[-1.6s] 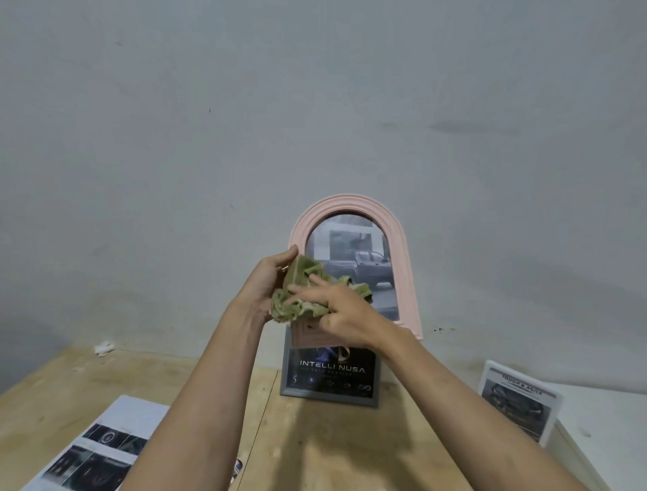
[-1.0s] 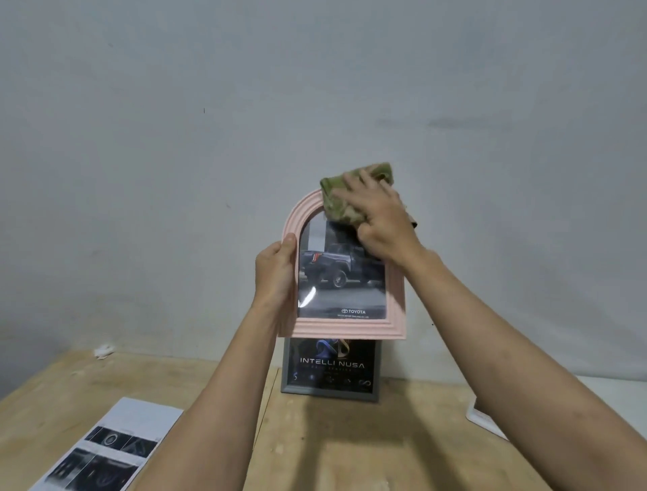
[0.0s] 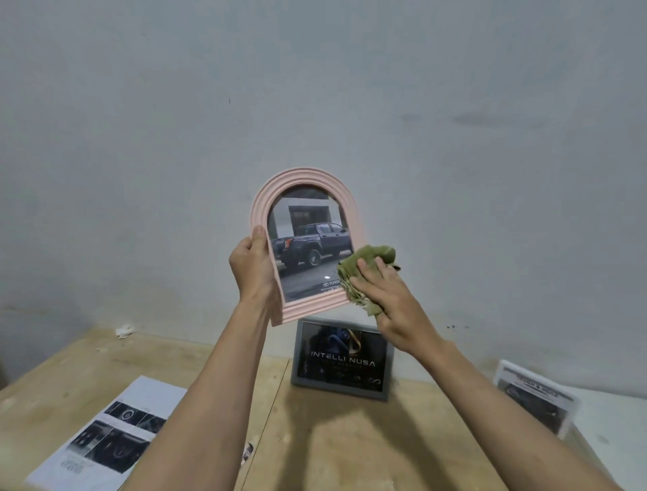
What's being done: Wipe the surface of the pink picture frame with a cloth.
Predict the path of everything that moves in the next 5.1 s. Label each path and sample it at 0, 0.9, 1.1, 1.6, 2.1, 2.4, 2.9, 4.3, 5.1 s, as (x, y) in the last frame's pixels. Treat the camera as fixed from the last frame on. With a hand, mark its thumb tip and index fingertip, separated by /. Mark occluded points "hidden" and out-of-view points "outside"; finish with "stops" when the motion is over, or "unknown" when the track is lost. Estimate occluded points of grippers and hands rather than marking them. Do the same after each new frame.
pink arched picture frame: (310, 246) (348, 260) (332, 267) (362, 275) (339, 260) (328, 264) (333, 267) (318, 276) (246, 266)
green cloth: (366, 274) (340, 264) (334, 296) (352, 243) (310, 310) (354, 312) (347, 281) (320, 253) (261, 232)
left hand: (255, 227)/(265, 246) (299, 238)/(301, 253) (283, 252)/(286, 267) (313, 242)/(311, 261) (292, 229)/(298, 246) (282, 232)/(290, 254) (287, 241)/(295, 262) (271, 245)/(278, 265) (197, 249)/(207, 261)
right hand: (379, 303)/(356, 269) (341, 290)/(310, 256) (342, 295)/(318, 285) (343, 244)/(366, 216) (320, 318)/(298, 295) (366, 316)/(350, 300) (353, 303)/(349, 275) (348, 265)/(324, 241) (273, 245)/(260, 236)

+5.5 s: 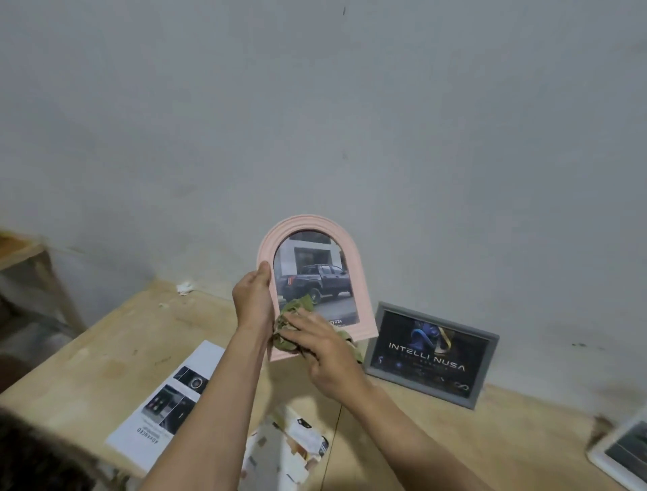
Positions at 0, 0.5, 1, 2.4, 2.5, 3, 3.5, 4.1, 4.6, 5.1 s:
pink arched picture frame: (316, 284) (288, 310) (277, 334) (559, 373) (562, 377) (551, 384) (546, 383) stops
green cloth: (298, 324) (317, 303) (331, 339) stops
white picture frame: (625, 454) (625, 454) (625, 454) (625, 454) (625, 454) (625, 454) (625, 454) (625, 454) (625, 454) outside
dark car photo paper: (630, 454) (630, 454) (630, 454) (630, 454) (630, 454) (630, 454) (630, 454) (630, 454) (630, 454) outside
left hand: (266, 265)/(269, 283) (247, 295)/(256, 307) (240, 322)/(248, 332) (515, 360)/(515, 353) (522, 366)/(518, 360) (519, 374)/(514, 369) (514, 374)/(509, 372) (490, 385)/(481, 375) (420, 356)/(414, 349) (579, 399)/(574, 390)
right hand: (309, 344)/(282, 325) (333, 307)/(318, 292) (318, 345)/(312, 341) (597, 389)/(611, 395) (601, 390)/(608, 398) (585, 400)/(584, 400) (576, 398)/(578, 401) (542, 410)/(558, 398) (500, 391)/(510, 374) outside

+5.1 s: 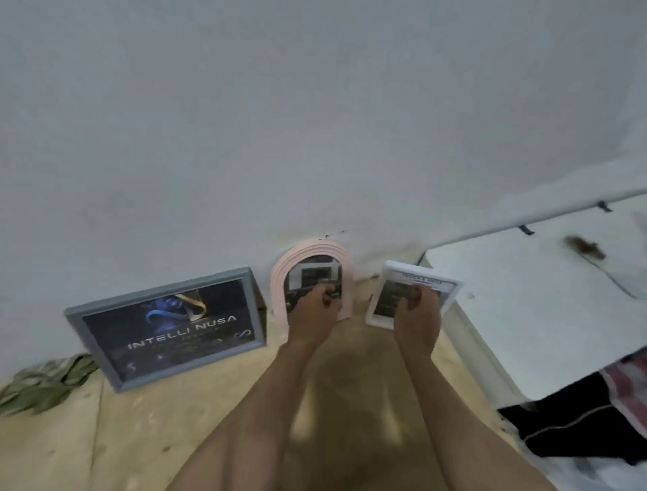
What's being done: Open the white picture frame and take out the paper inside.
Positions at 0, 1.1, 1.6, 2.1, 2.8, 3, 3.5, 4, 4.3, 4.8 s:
white picture frame: (412, 299) (316, 336) (226, 462) outside outside outside outside outside outside outside
brown backing board with stand: hidden (330, 346) (222, 469) outside outside outside outside outside outside outside
left hand: (336, 300)/(334, 288) (302, 352)/(305, 355) outside outside outside outside outside outside outside outside
right hand: (408, 300)/(410, 292) (331, 390)/(340, 366) outside outside outside outside outside outside outside outside

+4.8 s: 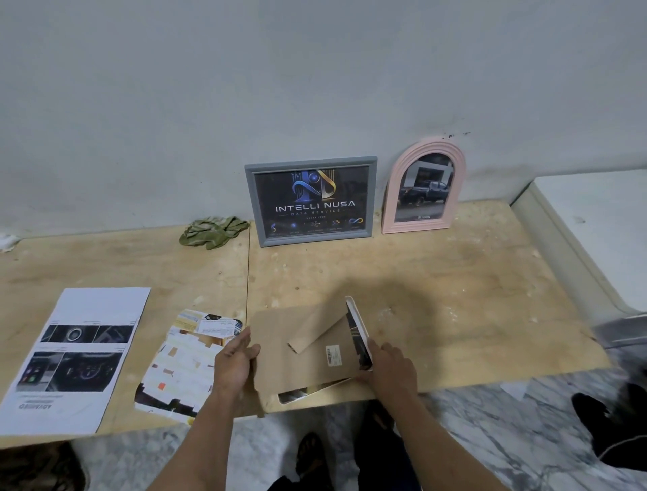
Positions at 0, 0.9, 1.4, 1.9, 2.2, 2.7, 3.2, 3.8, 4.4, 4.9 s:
white picture frame: (321, 350) (339, 345) (339, 345) (324, 345) (326, 342) (324, 346) (325, 353) (332, 355) stops
brown backing board with stand: (305, 350) (465, 340) (474, 340) stops
dark car photo paper: hidden (336, 345) (336, 345) (325, 345) (322, 340) (319, 343) (325, 349) (258, 313) (73, 349) (68, 360)
left hand: (258, 351)/(254, 328) (427, 336)/(413, 322) (395, 338)/(404, 330) (286, 354)/(279, 353) (287, 357)/(274, 333) (287, 348)/(271, 317) (280, 335)/(282, 332) (211, 361)/(211, 356) (38, 408)/(43, 406) (34, 406)/(37, 411)
right hand: (355, 368)/(370, 337) (544, 348)/(537, 357) (516, 343)/(506, 346) (366, 342)/(362, 332) (355, 343)/(358, 332) (354, 346)/(359, 330) (363, 349)/(361, 338) (310, 299)/(317, 304) (116, 313)/(114, 313) (95, 311)/(99, 301)

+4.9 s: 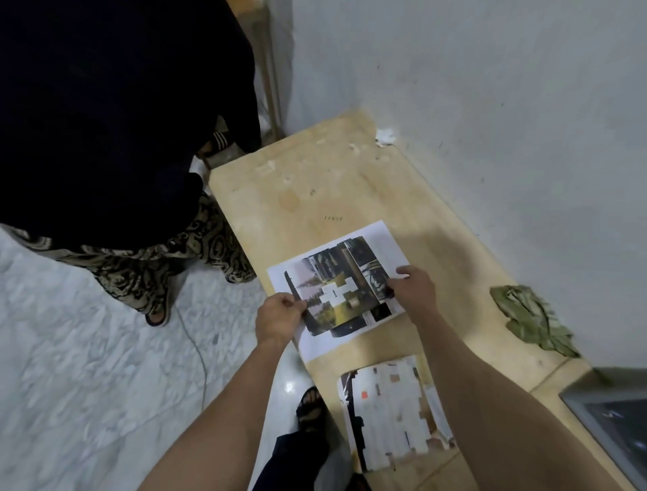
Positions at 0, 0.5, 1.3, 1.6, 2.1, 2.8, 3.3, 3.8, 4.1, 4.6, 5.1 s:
white patchwork paper: (394, 413) (394, 413) (399, 415) (427, 455) outside outside outside outside outside outside outside
left hand: (302, 300)/(300, 305) (341, 398)/(330, 401) (352, 459)/(344, 460) outside outside outside outside outside outside outside outside
right hand: (390, 282)/(395, 270) (468, 379)/(465, 381) (481, 474)/(483, 479) outside outside outside outside outside outside outside outside

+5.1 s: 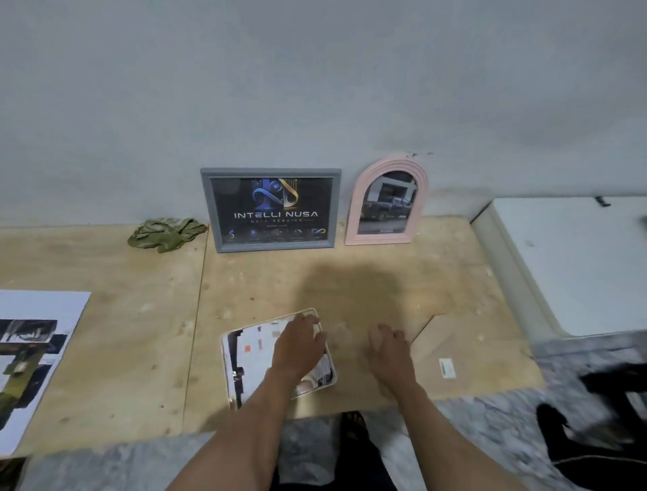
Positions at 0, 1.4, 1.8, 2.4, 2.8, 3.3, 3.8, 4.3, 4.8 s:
white picture frame: (278, 359) (278, 359) (278, 359) (287, 349) (256, 322) (264, 307) (254, 313) (248, 325) (223, 314)
brown backing board with stand: (425, 357) (284, 361) (281, 358) (284, 351) (254, 324) (261, 310) (250, 315) (243, 329) (216, 321)
left hand: (321, 330)/(317, 320) (231, 386)/(233, 380) (224, 382)/(235, 370) (232, 378)/(235, 370) (202, 348)/(203, 342) (203, 347)/(205, 325) (186, 297)/(196, 306) (188, 282)/(191, 286) (162, 277)/(158, 270)
right hand: (366, 347)/(378, 327) (341, 358)/(333, 354) (332, 352)/(323, 357) (329, 344)/(319, 342) (300, 335)/(293, 316) (295, 281)/(293, 283) (298, 269)/(284, 268) (292, 276)/(276, 276) (259, 250)/(245, 259)

